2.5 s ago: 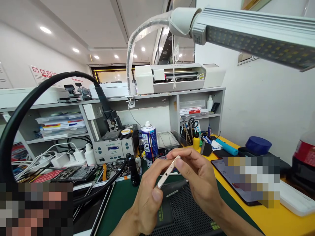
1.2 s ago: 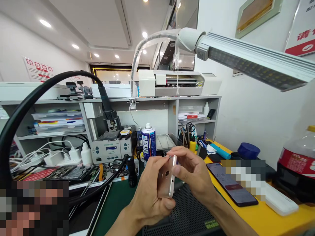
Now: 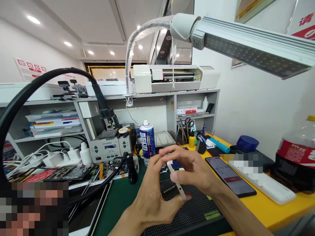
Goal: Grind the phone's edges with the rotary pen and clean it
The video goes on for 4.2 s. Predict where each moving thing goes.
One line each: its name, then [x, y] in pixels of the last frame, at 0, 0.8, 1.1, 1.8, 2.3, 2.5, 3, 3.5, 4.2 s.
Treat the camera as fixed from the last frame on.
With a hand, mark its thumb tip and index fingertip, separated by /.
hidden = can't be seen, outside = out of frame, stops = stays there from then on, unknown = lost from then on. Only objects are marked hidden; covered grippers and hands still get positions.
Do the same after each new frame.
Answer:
white and gold smartphone: [175, 182] [141, 160] [140, 158] [139, 155] [140, 155] [140, 155] [151, 169] [151, 181] [154, 192]
dark gray rotary grinding pen: [167, 187] [162, 190] [161, 189] [159, 166] hidden hidden hidden [139, 178] [139, 178]
white toothbrush: hidden hidden hidden hidden hidden hidden [173, 162] [167, 152] [175, 180]
left hand: [184, 193]/[171, 156] [154, 160]/[135, 143] [151, 158]/[133, 142] [152, 157]/[132, 141] [151, 157]/[132, 141] [152, 157]/[134, 142] [162, 160]/[146, 153] [167, 183]/[153, 167] [163, 205]/[157, 171]
right hand: [171, 176]/[163, 163] [173, 193]/[165, 184] [173, 187]/[166, 184] [163, 168]/[160, 161] [157, 171]/[155, 172] [161, 168]/[159, 162] [174, 171]/[173, 165] [168, 154]/[168, 157] [164, 182]/[183, 185]

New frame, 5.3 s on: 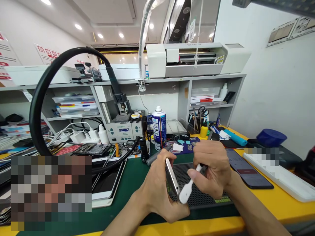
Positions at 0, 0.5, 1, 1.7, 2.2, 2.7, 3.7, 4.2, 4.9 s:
white and gold smartphone: [172, 178] [172, 178] [171, 178] [169, 174] [173, 164] [174, 171] stops
white toothbrush: [198, 170] [194, 158] [194, 163] [193, 159] [207, 164] [207, 180] [205, 183] [204, 182] [203, 182]
left hand: [178, 196]/[178, 165] [178, 192]/[177, 161] [177, 192]/[176, 160] [175, 187]/[173, 156] [187, 171]/[169, 154] [184, 173]/[179, 167] [185, 174]/[181, 169] stops
right hand: [189, 167]/[204, 174] [186, 155]/[199, 162] [184, 163]/[196, 168] [184, 159]/[194, 164] [207, 163]/[204, 178] [207, 176]/[201, 194] [205, 178]/[199, 199] [202, 176]/[204, 202] [201, 179]/[215, 217]

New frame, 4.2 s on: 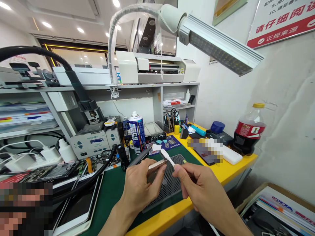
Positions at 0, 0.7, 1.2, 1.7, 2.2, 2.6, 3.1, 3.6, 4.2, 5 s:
white toothbrush: [177, 169] [176, 169] [176, 169] [174, 171] [170, 171] [176, 181] [176, 188] [178, 189] [189, 177] [195, 178]
right hand: [175, 165]/[179, 185] [174, 167]/[186, 192] [175, 169]/[186, 192] [173, 170]/[183, 193] [168, 170]/[167, 184] [171, 165]/[168, 180] [170, 168]/[173, 189] [172, 169]/[175, 189] [185, 172]/[188, 193] [193, 176]/[215, 191]

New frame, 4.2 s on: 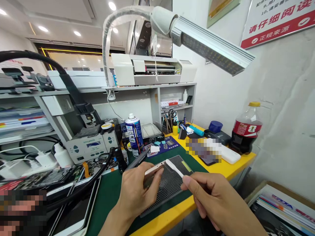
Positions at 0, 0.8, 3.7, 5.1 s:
white and gold smartphone: [154, 170] [156, 173] [142, 177] [150, 154]
white toothbrush: [186, 179] [192, 180] hidden hidden
right hand: [182, 175]/[185, 196] [190, 178]/[213, 193] [142, 148]/[140, 149] [158, 136]/[154, 136]

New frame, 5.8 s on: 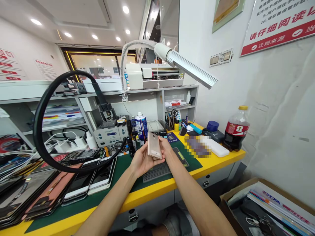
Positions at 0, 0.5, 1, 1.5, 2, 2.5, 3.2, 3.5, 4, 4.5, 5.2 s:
left hand: [153, 142]/[160, 143] [159, 150]/[162, 150] [158, 150]/[159, 151] [159, 144]/[159, 147] [157, 150]/[160, 148] [155, 153]/[155, 139] [159, 155]/[154, 139] [159, 156]/[156, 140] [158, 153]/[154, 144] [149, 139]/[158, 144] [146, 135]/[158, 136]

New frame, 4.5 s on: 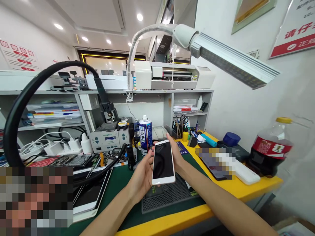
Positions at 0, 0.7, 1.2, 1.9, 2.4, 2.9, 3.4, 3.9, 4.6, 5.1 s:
white and gold smartphone: [163, 162] [160, 157] [159, 157] [165, 161] [160, 161] [160, 160] [161, 163] [167, 164] [167, 155] [174, 166]
left hand: [154, 151]/[165, 158] [151, 145]/[165, 147] [152, 146]/[167, 149] [159, 150]/[172, 153] [157, 150]/[167, 150] [158, 150]/[168, 151] [158, 149]/[169, 150] [158, 149]/[174, 156] [171, 156]/[170, 148] [179, 176]/[175, 149]
right hand: [167, 132]/[154, 143] [167, 166]/[165, 135] [164, 135]/[164, 137] [186, 124]/[184, 126] [159, 184]/[159, 138] [157, 183]/[157, 141] [156, 182]/[157, 141] [161, 149]/[161, 137] [167, 138]/[160, 140] [171, 151]/[161, 149]

